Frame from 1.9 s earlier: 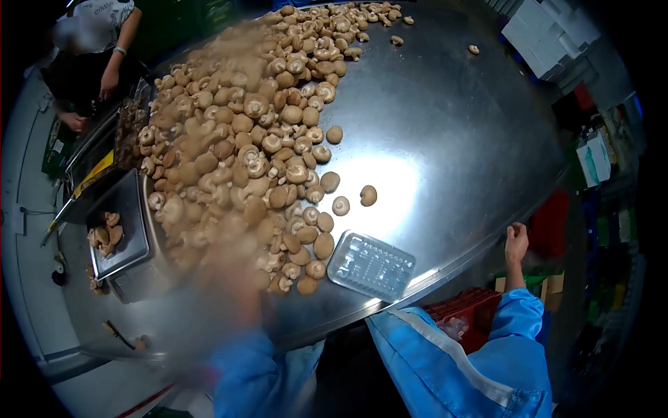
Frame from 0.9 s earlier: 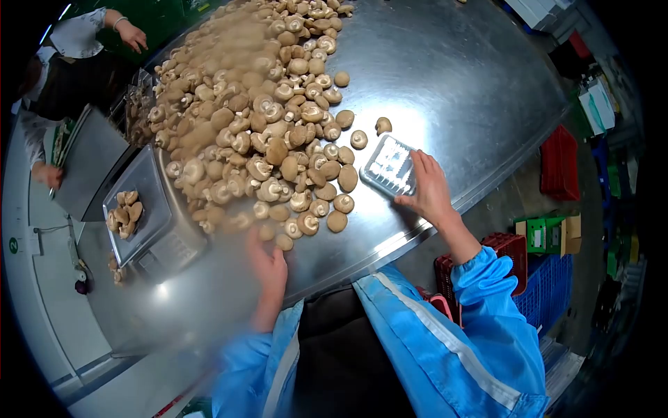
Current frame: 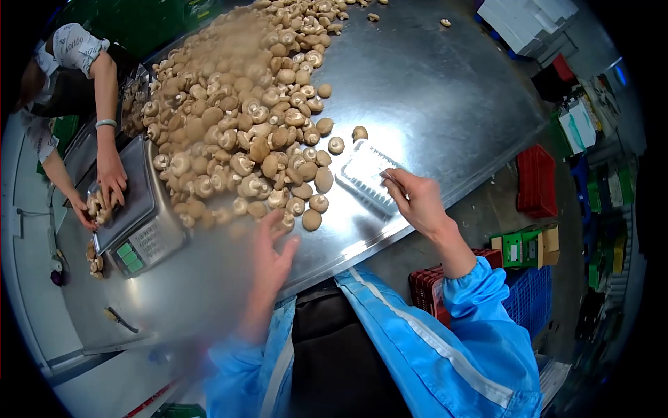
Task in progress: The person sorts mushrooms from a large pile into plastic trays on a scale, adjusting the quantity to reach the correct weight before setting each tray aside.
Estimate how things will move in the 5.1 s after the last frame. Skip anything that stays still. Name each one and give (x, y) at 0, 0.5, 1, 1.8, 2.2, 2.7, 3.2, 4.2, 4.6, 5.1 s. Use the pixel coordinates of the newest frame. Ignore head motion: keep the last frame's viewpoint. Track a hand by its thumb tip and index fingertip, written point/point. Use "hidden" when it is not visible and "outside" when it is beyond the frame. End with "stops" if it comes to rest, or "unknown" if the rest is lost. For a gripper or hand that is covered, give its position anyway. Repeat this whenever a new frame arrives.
clear plastic tray: (369, 170) (312, 262) (293, 189) (261, 196) (155, 195) (128, 197) (123, 197) (133, 199) stops
large brown mushroom: hidden hidden hidden hidden hidden (168, 166) (172, 166) (138, 196) stops
brown mushroom: hidden hidden hidden hidden hidden hidden hidden hidden (154, 185) (126, 241)
left hand: (295, 238)/(280, 214) (290, 282)/(292, 279) (262, 207)/(266, 202) (239, 224)/(241, 214) (145, 230)/(140, 212) (119, 229)/(119, 226) (149, 230)/(150, 220) (147, 205)/(132, 184) (168, 241)/(160, 226) (157, 235)/(167, 225)
right hand: (384, 190)/(380, 180) (349, 264)/(346, 246) (321, 185)/(314, 185) (307, 199)/(302, 187) (186, 194)/(185, 182) (144, 196)/(148, 190) (175, 173)/(172, 153) (175, 220)/(171, 212) (189, 190)/(176, 171) (162, 250)/(157, 230)

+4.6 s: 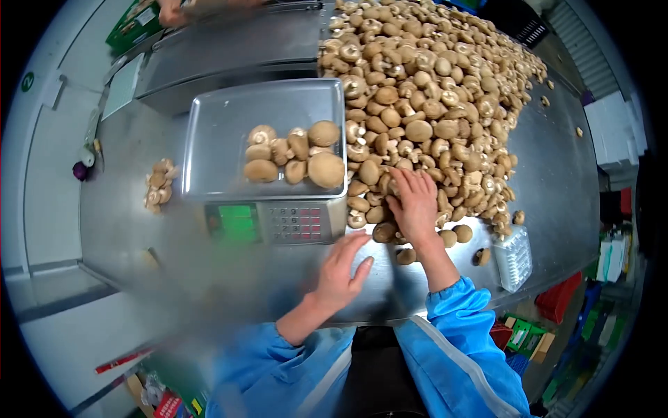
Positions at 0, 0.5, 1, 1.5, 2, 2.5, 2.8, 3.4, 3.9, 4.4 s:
brown mushroom: (389, 185) (347, 262) (356, 264) (338, 278) (338, 264) (338, 264) (371, 281) (397, 294) (409, 286) (405, 285)
brown mushroom: hidden hidden hidden (372, 164) (261, 151) (295, 142) hidden hidden hidden hidden
small brown mushroom: hidden hidden hidden hidden hidden hidden hidden (327, 279) (266, 128) (257, 139)
left hand: (366, 258)/(366, 237) (336, 236)/(349, 225) (363, 265)/(363, 252) (349, 283)/(346, 261) (274, 185)/(236, 151) (243, 206)/(209, 176) (228, 271)/(200, 250) (329, 270)/(331, 262) (269, 123)/(268, 114) (229, 164)/(225, 148)
right hand: (394, 198)/(395, 170) (351, 265)/(353, 237) (382, 238)/(382, 219) (377, 185)/(367, 166) (268, 171)/(258, 130) (302, 166)/(297, 130) (344, 247)/(335, 233) (409, 308)/(402, 304) (421, 303)/(415, 297) (433, 301)/(428, 296)

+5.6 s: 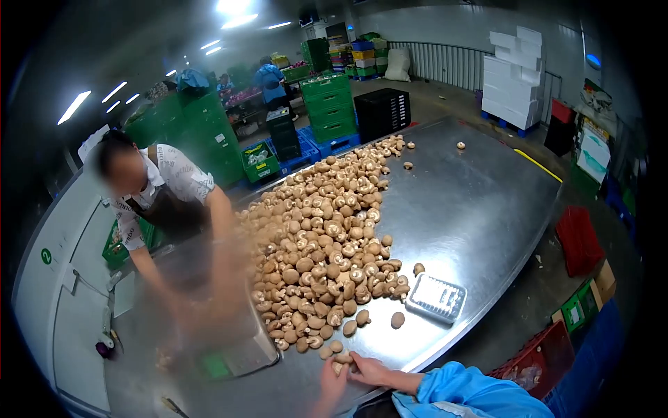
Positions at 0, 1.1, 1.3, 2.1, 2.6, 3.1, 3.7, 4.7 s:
clear plastic tray: hidden hidden hidden hidden (346, 389) (269, 400) (320, 393) (316, 328)
left hand: (346, 368)/(332, 358) (356, 390)/(346, 377) (361, 388)/(352, 374) (351, 391)/(342, 376) (346, 406)/(350, 402) (247, 389)/(238, 381) (293, 399)/(293, 396) (298, 339)/(297, 331)
right hand: (349, 375)/(350, 350) (442, 318)/(445, 282) (442, 318)/(444, 282) (413, 335)/(416, 297) (371, 384)/(356, 380) (336, 394)/(331, 388) (340, 390)/(343, 380) (347, 329)/(347, 318)

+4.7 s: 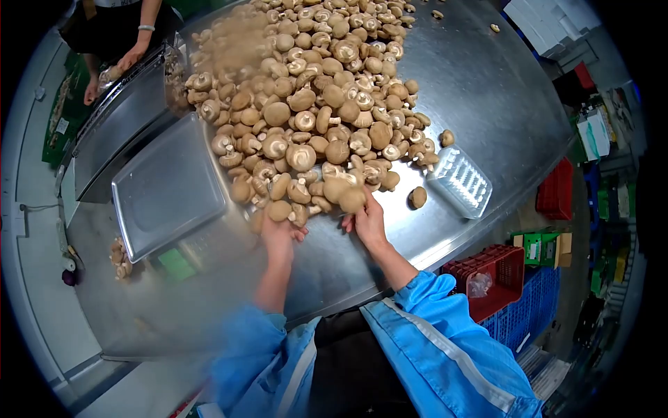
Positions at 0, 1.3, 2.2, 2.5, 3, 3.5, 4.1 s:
clear plastic tray: (311, 196) (186, 193) (97, 134) stops
small brown mushroom: hidden (223, 286) (223, 286) (223, 286) (291, 257) (325, 212) (325, 212)
left hand: (286, 214)/(283, 201) (154, 230)/(146, 211) (119, 235)/(114, 223) (206, 297)/(198, 286) (301, 261)/(291, 241) (314, 253)/(296, 229) (349, 262)/(338, 230)
right hand: (356, 203)/(354, 185) (199, 192)/(197, 157) (190, 201)/(184, 178) (299, 259)/(288, 248) (360, 259)/(350, 247) (465, 210)/(479, 174) (445, 242)/(460, 199)

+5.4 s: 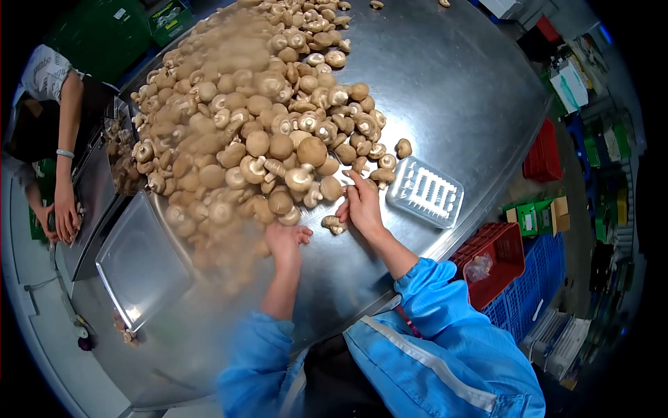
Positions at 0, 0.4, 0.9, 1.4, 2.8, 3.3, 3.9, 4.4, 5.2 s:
clear plastic tray: (303, 191) (293, 225) (181, 278) (156, 274) (144, 289) (142, 291) (140, 294) (149, 283) (151, 280)
left hand: (291, 216)/(291, 213) (277, 256)/(271, 243) (171, 313)/(167, 295) (150, 310)/(146, 298) (133, 304)/(124, 297) (139, 302)/(120, 292) (110, 300)/(102, 283) (138, 278)/(132, 269) (168, 340)/(162, 330)
right hand: (349, 187)/(343, 173) (343, 222)/(337, 204) (211, 275)/(207, 254) (257, 253)/(236, 230) (148, 292)/(136, 263) (165, 288)/(158, 269) (167, 292)/(156, 273) (158, 301)/(137, 270) (411, 207)/(431, 182)

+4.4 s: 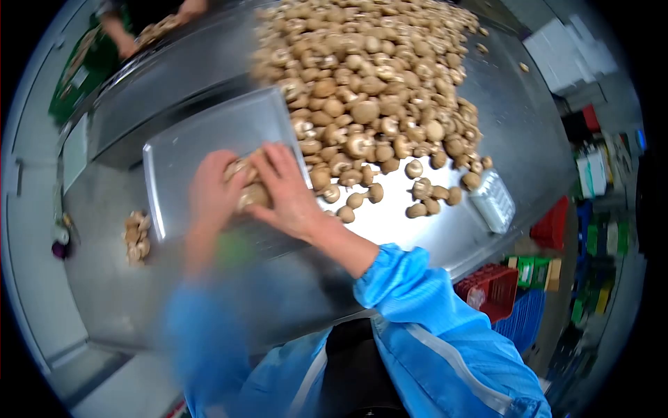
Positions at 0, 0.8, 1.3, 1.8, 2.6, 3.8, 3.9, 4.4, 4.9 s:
clear plastic tray: hidden hidden hidden hidden hidden (464, 266) (446, 274) (407, 230) (401, 171)
left hand: (240, 171)/(234, 158) (228, 266)/(222, 252) (455, 253)/(466, 233) (422, 213)/(421, 191) (424, 233)/(425, 209) (437, 264)/(434, 246) (423, 273)/(421, 262) (383, 244)/(380, 237) (371, 175)/(373, 171)
right hand: (254, 208)/(255, 158) (495, 202)/(512, 189) (479, 157)/(484, 147) (435, 173)/(445, 139) (489, 222)/(504, 189) (482, 252)/(474, 242) (462, 259)/(453, 249) (437, 234)/(427, 223) (431, 180)/(425, 164)

